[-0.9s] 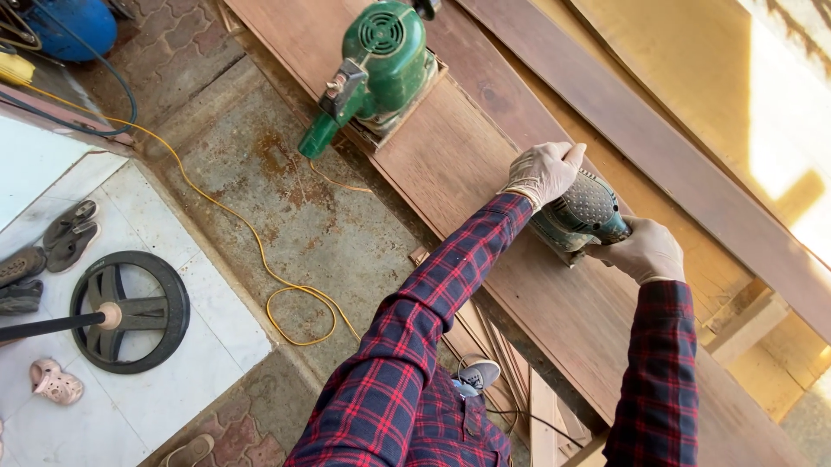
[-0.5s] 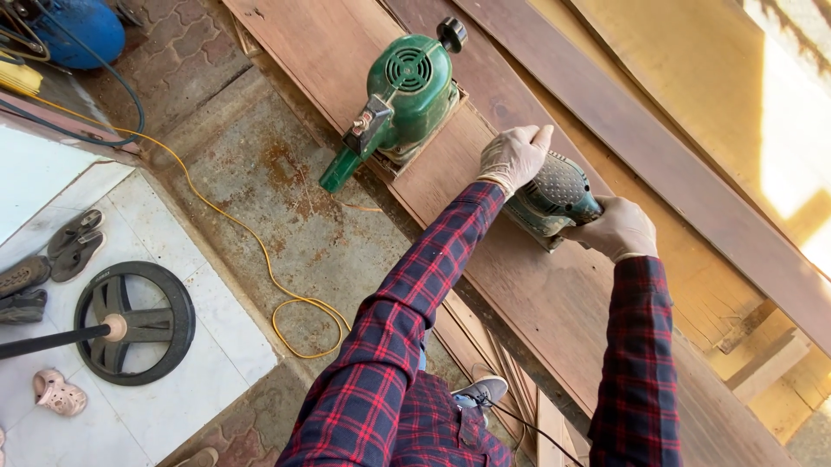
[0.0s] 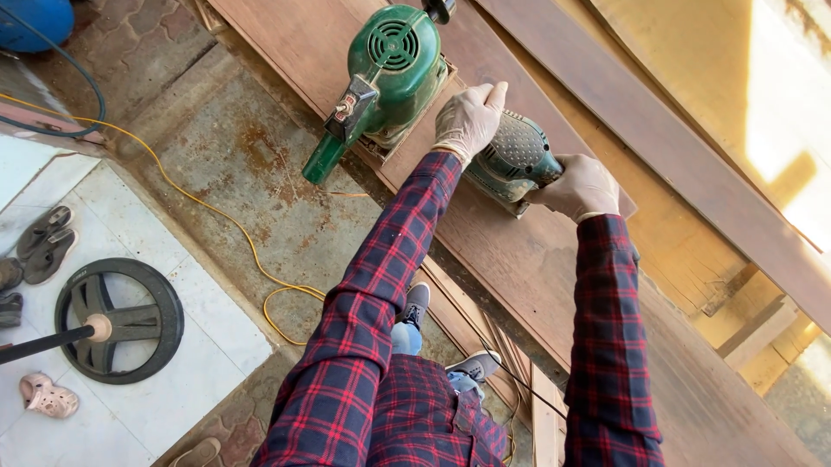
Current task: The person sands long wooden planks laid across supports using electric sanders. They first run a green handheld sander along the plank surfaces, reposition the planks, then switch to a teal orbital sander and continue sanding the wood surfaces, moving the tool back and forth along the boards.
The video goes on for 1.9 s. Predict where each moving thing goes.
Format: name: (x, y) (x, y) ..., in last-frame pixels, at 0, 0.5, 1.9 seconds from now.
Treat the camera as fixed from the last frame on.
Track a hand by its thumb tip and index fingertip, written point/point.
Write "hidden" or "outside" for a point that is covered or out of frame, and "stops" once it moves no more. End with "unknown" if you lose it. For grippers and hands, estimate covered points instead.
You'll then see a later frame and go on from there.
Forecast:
teal orbital sander: (510, 156) (611, 241) (707, 449)
left hand: (505, 82)/(499, 105) (621, 168)/(605, 184) (733, 412)/(707, 406)
right hand: (531, 201)/(542, 180) (619, 284)/(633, 262) outside/(729, 465)

